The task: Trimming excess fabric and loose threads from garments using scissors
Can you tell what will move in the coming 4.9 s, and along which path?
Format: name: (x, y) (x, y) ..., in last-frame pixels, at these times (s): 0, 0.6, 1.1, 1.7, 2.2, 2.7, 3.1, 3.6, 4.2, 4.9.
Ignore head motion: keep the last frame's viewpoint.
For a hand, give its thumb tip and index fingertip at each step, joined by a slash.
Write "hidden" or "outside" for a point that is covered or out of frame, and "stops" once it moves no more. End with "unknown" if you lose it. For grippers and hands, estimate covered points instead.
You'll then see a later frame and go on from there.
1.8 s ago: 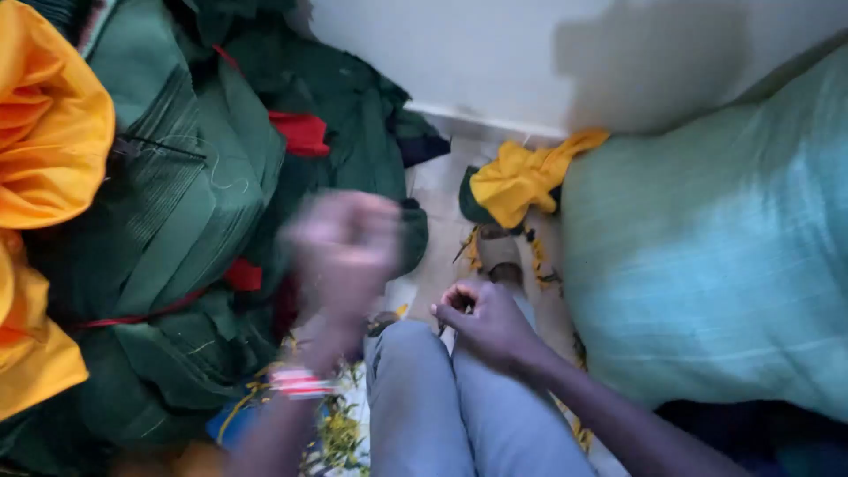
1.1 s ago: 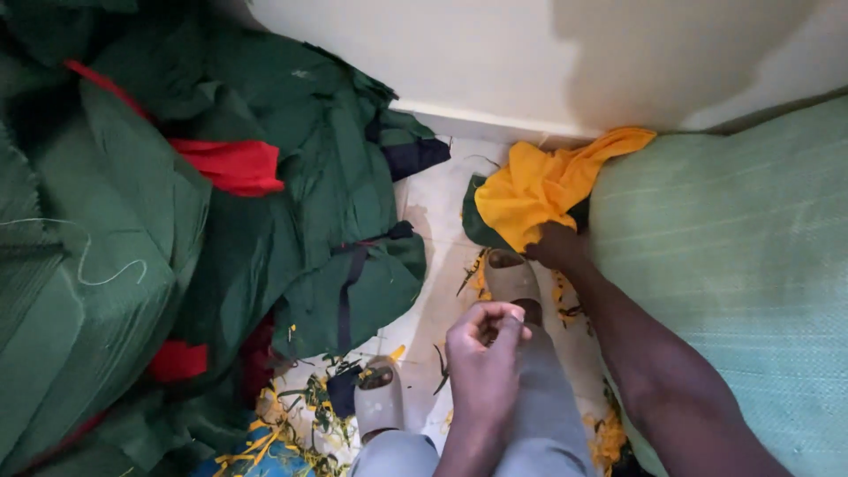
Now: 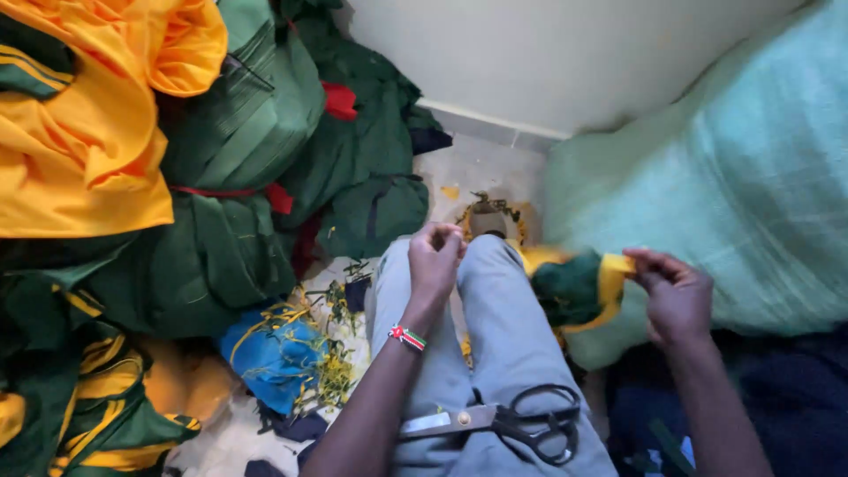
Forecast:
yellow and green jersey: (572, 285) (544, 196) (485, 304) (486, 301) (513, 306) (460, 376) (419, 406) (434, 374) (423, 385) (400, 375)
black-handled tailor's scissors: (493, 420) (493, 420) (493, 420) (493, 420) (493, 420) (493, 420) (528, 455) (539, 442) (564, 411) (461, 357)
left hand: (456, 238)/(460, 233) (492, 254)/(492, 258) (497, 309)/(425, 224) (428, 265)/(423, 252) (387, 305)/(388, 298) (309, 369)/(321, 357) (411, 397)/(391, 385) (384, 359)/(374, 340) (365, 368)/(365, 347) (355, 348)/(346, 334)
right hand: (639, 266)/(632, 255) (655, 180)/(718, 117) (512, 293)/(522, 257) (542, 308)/(560, 258) (695, 256)/(690, 247) (542, 434)/(532, 374) outside (545, 476)/(522, 444) (605, 463)/(573, 421) (489, 380)/(496, 417)

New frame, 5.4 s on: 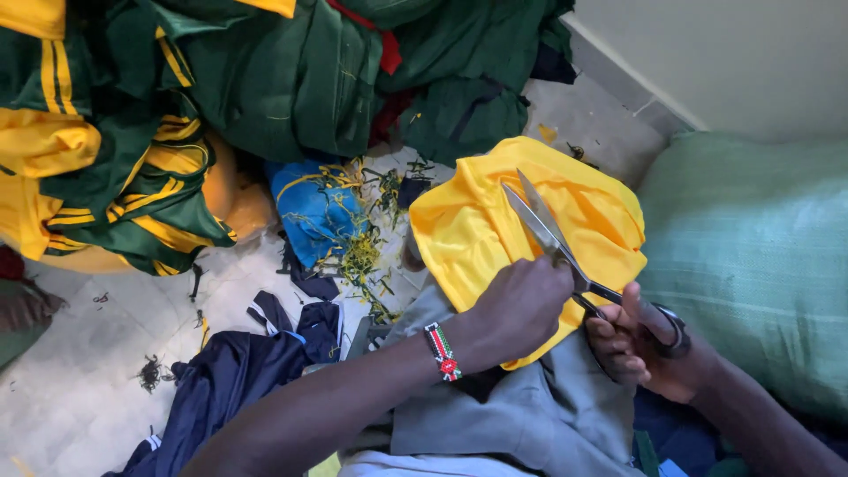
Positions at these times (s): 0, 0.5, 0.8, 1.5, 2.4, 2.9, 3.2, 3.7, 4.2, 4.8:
yellow and green jersey: (523, 232) (539, 238) (541, 238) (538, 237) (535, 236) (534, 237) (544, 239) (539, 234) (527, 232) (539, 227)
black-handled tailor's scissors: (570, 268) (573, 270) (572, 270) (587, 282) (552, 271) (542, 271) (548, 279) (534, 263) (549, 196) (623, 176)
left hand: (550, 300)/(572, 290) (494, 204)/(505, 189) (475, 192)/(486, 188) (484, 190)/(487, 188) (484, 188)/(484, 186) (484, 192)/(483, 190) (474, 191)/(474, 193) (459, 190)/(460, 187) (468, 182)/(489, 132) (494, 194)/(495, 169)
right hand: (632, 283)/(611, 334) (626, 288)/(610, 335) (624, 289)/(612, 335) (664, 313)/(638, 354) (617, 293)/(596, 343) (593, 302)/(578, 342) (595, 332)/(609, 350) (561, 306)/(582, 338) (531, 259)/(556, 256) (589, 216)/(608, 222)

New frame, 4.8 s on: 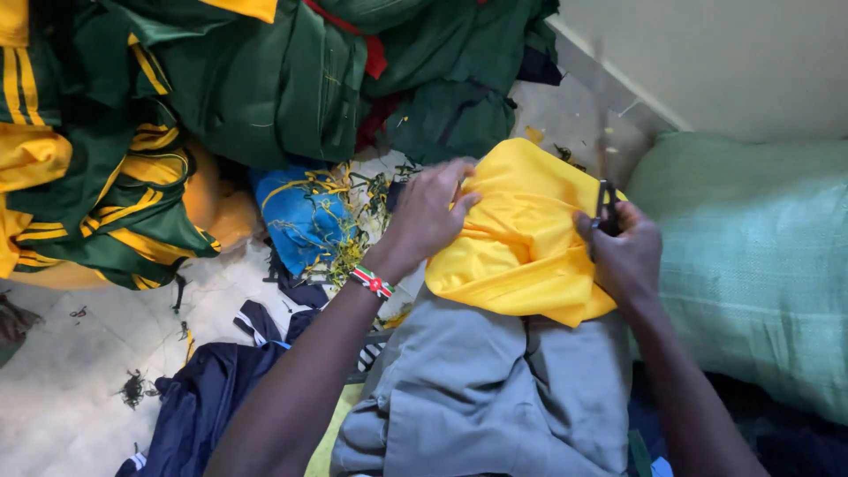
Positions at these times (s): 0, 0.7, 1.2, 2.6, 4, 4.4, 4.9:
yellow and green jersey: (523, 232) (523, 238) (529, 240) (527, 235) (544, 246) stops
black-handled tailor's scissors: (606, 179) (586, 160) (579, 162) (580, 179) (629, 239) (640, 238) (631, 245)
left hand: (477, 200)/(477, 175) (489, 176)/(493, 180) (519, 207)/(517, 200) (504, 188)/(508, 188) (509, 195)/(516, 195) (509, 207)/(505, 204) (496, 201)/(500, 198)
right hand: (574, 219)/(593, 224) (568, 220)/(587, 229) (566, 223)/(583, 227) (575, 244)/(603, 235) (665, 304)/(705, 296) (649, 307)/(712, 303) (640, 319)/(712, 310)

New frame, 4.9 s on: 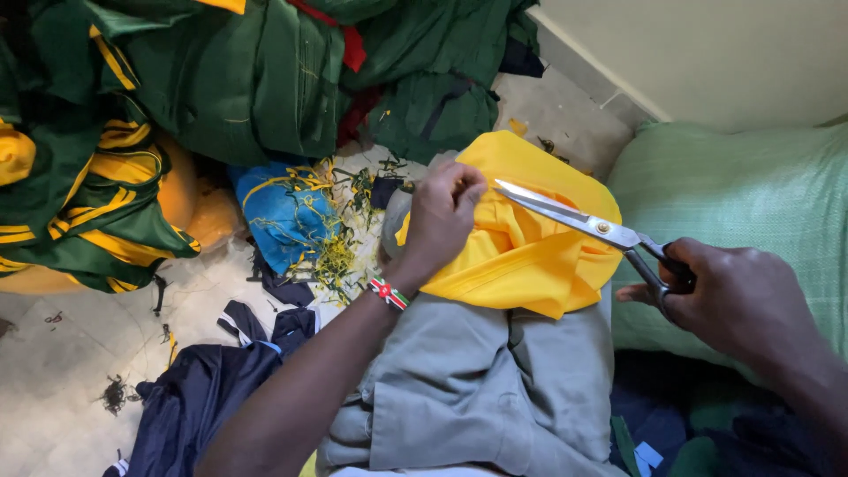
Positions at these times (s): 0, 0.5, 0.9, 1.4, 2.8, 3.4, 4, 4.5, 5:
yellow and green jersey: (523, 232) (526, 226) (522, 226) (520, 226) (515, 228) (513, 228) (498, 233) (499, 237) (528, 225)
black-handled tailor's scissors: (612, 232) (615, 227) (613, 226) (581, 218) (588, 248) (564, 252) (505, 112) (615, 218) (692, 180)
left hand: (477, 191)/(481, 188) (471, 195)/(476, 192) (468, 181)/(472, 180) (471, 179)/(474, 176) (437, 173)/(439, 164) (405, 205)/(409, 196) (448, 211)/(437, 202) (398, 233)/(413, 223) (486, 150)/(488, 133)
right hand: (623, 305)/(691, 294) (630, 296)/(692, 287) (628, 306)/(691, 292) (597, 293)/(667, 279) (592, 318)/(638, 317) (580, 322)/(609, 308) (500, 212)/(540, 182) (605, 263)/(614, 290) (604, 266)/(642, 230)

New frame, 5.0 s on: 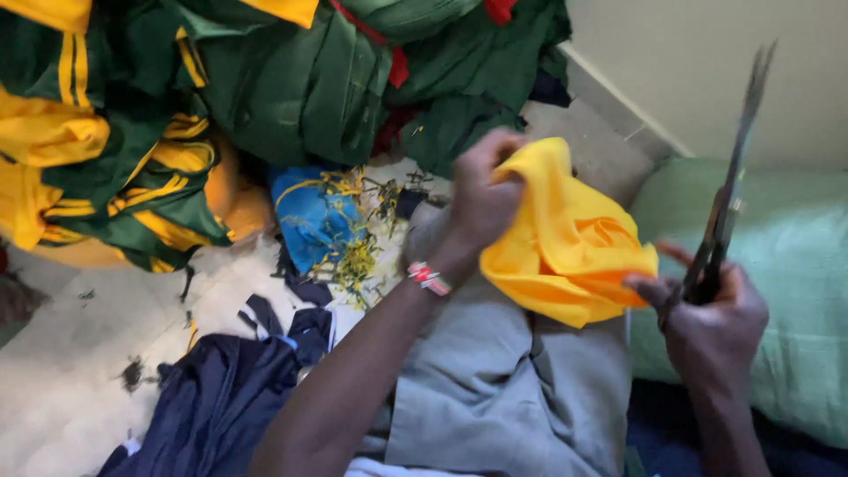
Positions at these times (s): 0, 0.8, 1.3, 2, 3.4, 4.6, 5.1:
yellow and green jersey: (563, 241) (692, 254) (541, 224) (553, 213) (549, 211) (551, 207) (557, 210)
black-handled tailor's scissors: (723, 212) outside (709, 284) (721, 238) (627, 320) stops
left hand: (531, 169)/(534, 153) (535, 169)/(553, 152) (398, 143)/(398, 127) (607, 209)/(597, 259) (547, 283)/(542, 246) (544, 286)/(543, 243) (559, 286)/(552, 247)
right hand: (634, 286)/(671, 256) outside (653, 322)/(665, 313) (630, 285)/(658, 284) (623, 401)/(668, 392) (613, 401)/(673, 387) (621, 396)/(667, 392)

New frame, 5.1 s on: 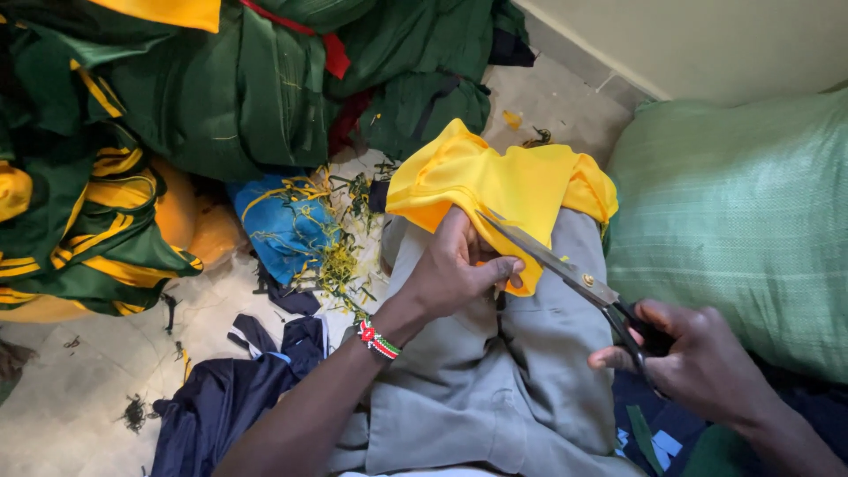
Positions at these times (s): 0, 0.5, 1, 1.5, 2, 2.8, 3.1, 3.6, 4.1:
black-handled tailor's scissors: (592, 286) (585, 283) (580, 288) (588, 295) (590, 294) (586, 296) (584, 294) (577, 290) (572, 290)
left hand: (514, 270)/(501, 229) (516, 272)/(505, 231) (501, 259)/(502, 223) (511, 257)/(511, 213) (529, 266)/(517, 232) (517, 262)/(507, 223) (525, 277)/(514, 229) (494, 230)/(492, 219) (515, 263)/(506, 224)
right hand: (597, 370)/(644, 359) (587, 366)/(640, 357) (570, 383)/(628, 359) (578, 394)/(640, 369) (580, 397)/(639, 372) (577, 387)/(629, 372) (568, 388)/(630, 372) (565, 373)/(617, 370) (559, 381)/(616, 367)

